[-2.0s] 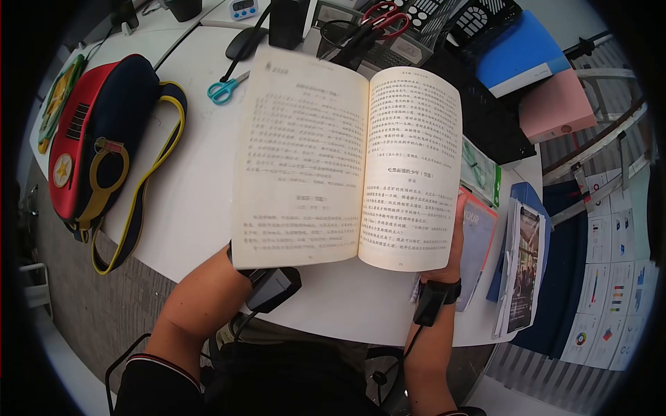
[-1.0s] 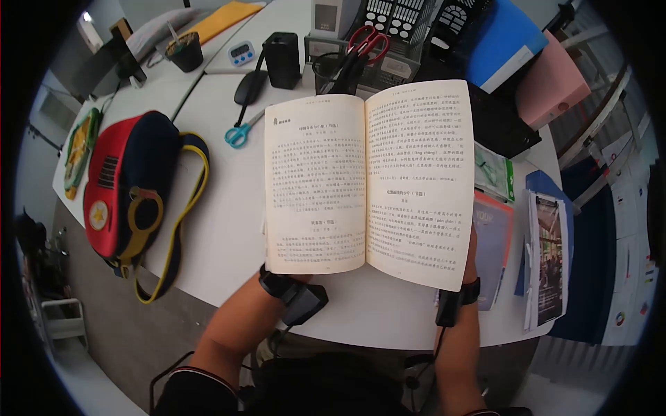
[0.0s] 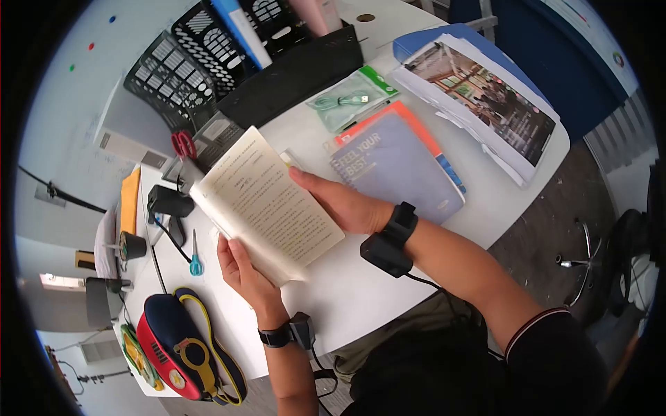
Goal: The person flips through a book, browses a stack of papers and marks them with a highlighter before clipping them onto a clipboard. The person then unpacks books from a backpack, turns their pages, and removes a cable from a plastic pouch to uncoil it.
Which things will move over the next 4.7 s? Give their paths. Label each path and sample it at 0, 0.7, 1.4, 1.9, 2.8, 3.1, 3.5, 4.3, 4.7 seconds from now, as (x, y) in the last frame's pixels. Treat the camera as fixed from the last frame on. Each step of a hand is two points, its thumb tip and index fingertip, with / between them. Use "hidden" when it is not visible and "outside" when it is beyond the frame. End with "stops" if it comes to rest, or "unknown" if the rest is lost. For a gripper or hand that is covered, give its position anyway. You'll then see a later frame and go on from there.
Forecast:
worn paperback book: (265, 206) (216, 280) (235, 284) stops
translucent clipboard: hidden hidden hidden (474, 105) (462, 98) (393, 197) (360, 237) (356, 240) (349, 247)
stack of papers with cafe photo printout: (479, 102) (479, 102) (479, 102) (479, 102) (471, 92) (399, 192) (372, 229) (368, 233) (358, 240)
left hand: (237, 254)/(233, 234) (212, 306)/(197, 289) (233, 329)/(217, 322) (288, 330)/(288, 320) (289, 330)/(288, 323) (292, 325)/(286, 311) (299, 304)/(276, 291) (284, 295)/(270, 287) (276, 305)/(272, 294)
right hand: (292, 168)/(260, 189) (294, 161)/(270, 196) (309, 182)/(291, 206) (548, 190)/(519, 215) (527, 176)/(516, 165) (496, 206)/(476, 195) (487, 225)/(454, 210) (481, 247)/(450, 209) (467, 245)/(443, 209)

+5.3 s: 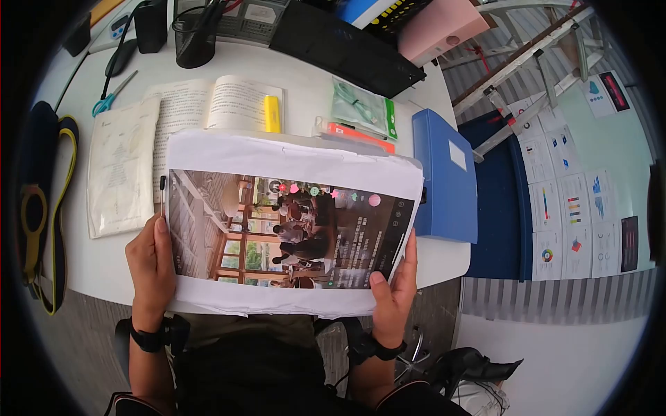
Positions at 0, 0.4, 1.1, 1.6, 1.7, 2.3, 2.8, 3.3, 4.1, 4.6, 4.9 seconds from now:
translucent clipboard: (291, 218) (292, 218) (300, 196) (239, 244) (229, 247) (265, 221) (304, 195) (349, 194) (398, 193) (452, 196) (452, 189)
stack of papers with cafe photo printout: (289, 227) (290, 227) (295, 237) (342, 172) (354, 172) (294, 212) (287, 255) (283, 214) (251, 233) (257, 257) (250, 268)
left hand: (158, 221)/(167, 215) (160, 219)/(168, 217) (162, 217)/(168, 202) (166, 216)/(172, 201) (170, 218)/(173, 201) (173, 226)/(174, 192) (121, 238)/(184, 196) (196, 252)/(188, 207) (154, 241)/(156, 217) (167, 250)/(168, 221) (165, 263)/(167, 242)
right hand: (373, 273)/(407, 231) (366, 268)/(406, 230) (367, 279)/(373, 262) (402, 265)/(399, 243) (404, 265)/(395, 242) (368, 263)/(368, 243) (363, 277)/(375, 252) (363, 264)/(364, 246) (429, 262)/(444, 239) (457, 247)/(469, 242) (459, 257)/(471, 245)

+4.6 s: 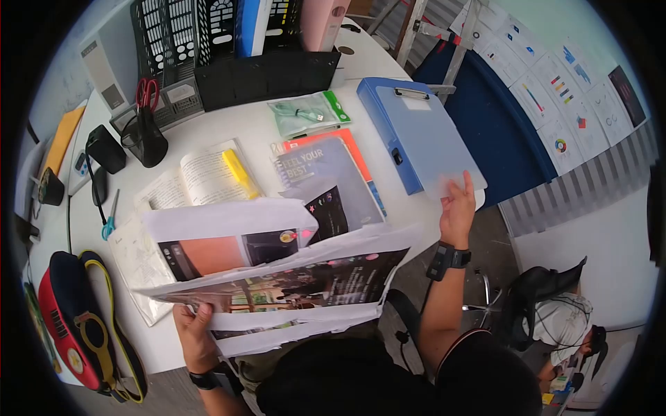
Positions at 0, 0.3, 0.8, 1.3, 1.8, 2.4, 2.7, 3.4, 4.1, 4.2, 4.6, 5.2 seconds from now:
stack of papers with cafe photo printout: (281, 279) (279, 290) (279, 306) (269, 319) (185, 253) (191, 287) (171, 258) (210, 221) (207, 198) (204, 200) (208, 203) (231, 213)
left hand: (207, 305)/(200, 285) (213, 316)/(208, 301) (221, 339)/(213, 322) (168, 381)/(161, 362) (166, 395)/(96, 327) (196, 338)/(171, 310) (143, 301)/(133, 290) (145, 231)/(155, 215) (177, 245)/(175, 228) (177, 242)/(175, 226) (172, 234)/(172, 221) (162, 225)/(144, 208)
right hand: (455, 185)/(466, 173) (451, 195)/(459, 178) (343, 314)/(319, 184) (327, 314)/(282, 228) (278, 299)/(252, 251) (248, 324)/(223, 260) (267, 273)/(255, 244) (263, 180)/(240, 185) (258, 188)/(253, 171) (258, 188)/(258, 167) (276, 172)/(272, 166) (293, 166)/(286, 154)

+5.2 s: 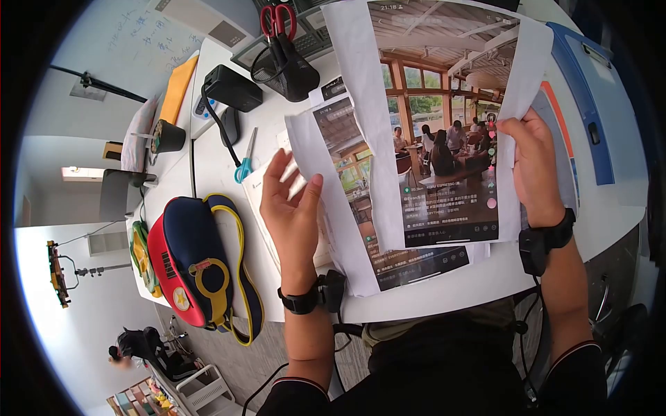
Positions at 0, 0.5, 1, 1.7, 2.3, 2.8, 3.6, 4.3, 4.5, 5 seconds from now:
stack of papers with cafe photo printout: (416, 166) (416, 169) (413, 160) (407, 163) (400, 157) (403, 175) (416, 203) (412, 197) (406, 191) (403, 191)
left hand: (320, 175)/(292, 153) (337, 184)/(302, 158) (319, 175)/(303, 163) (322, 182)/(317, 173) (305, 180)/(300, 170) (305, 181)/(302, 170) (334, 183)/(303, 163) (314, 176)/(312, 172) (312, 177)/(310, 175) (294, 174)/(297, 165)
right hand: (503, 121)/(492, 103) (498, 123)/(486, 100) (497, 124)/(485, 103) (487, 134)/(477, 106) (497, 130)/(479, 103) (488, 139)/(475, 107) (490, 145)/(493, 152) (493, 138)/(493, 143) (485, 142)/(489, 140) (489, 138)/(488, 132)

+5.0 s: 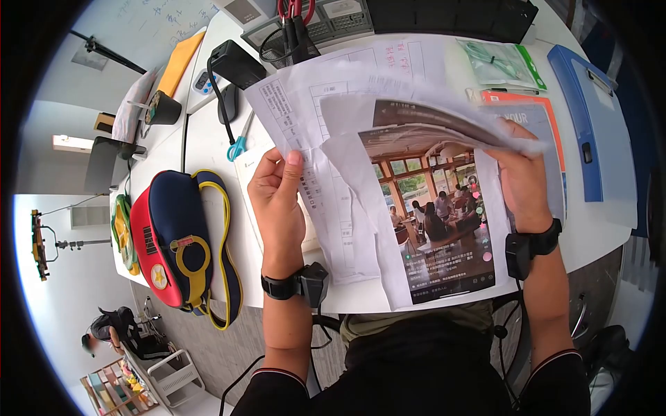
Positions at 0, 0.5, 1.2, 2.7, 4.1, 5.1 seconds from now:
stack of papers with cafe photo printout: (401, 182) (396, 179) (375, 163) (413, 164) (442, 173) (451, 244)
handwritten sheet with green sticky note: hidden (421, 210) (439, 250) (196, 173) (280, 211) (356, 209)
left hand: (293, 154)/(297, 146) (289, 155)/(295, 145) (286, 160)/(293, 148) (235, 177)/(228, 161) (297, 171)/(353, 169) (387, 188)/(433, 225)
right hand: (489, 142)/(488, 136) (502, 158)/(489, 162) (497, 163)/(494, 171) (496, 125)/(489, 113) (492, 126)/(477, 113) (453, 220)/(459, 107)

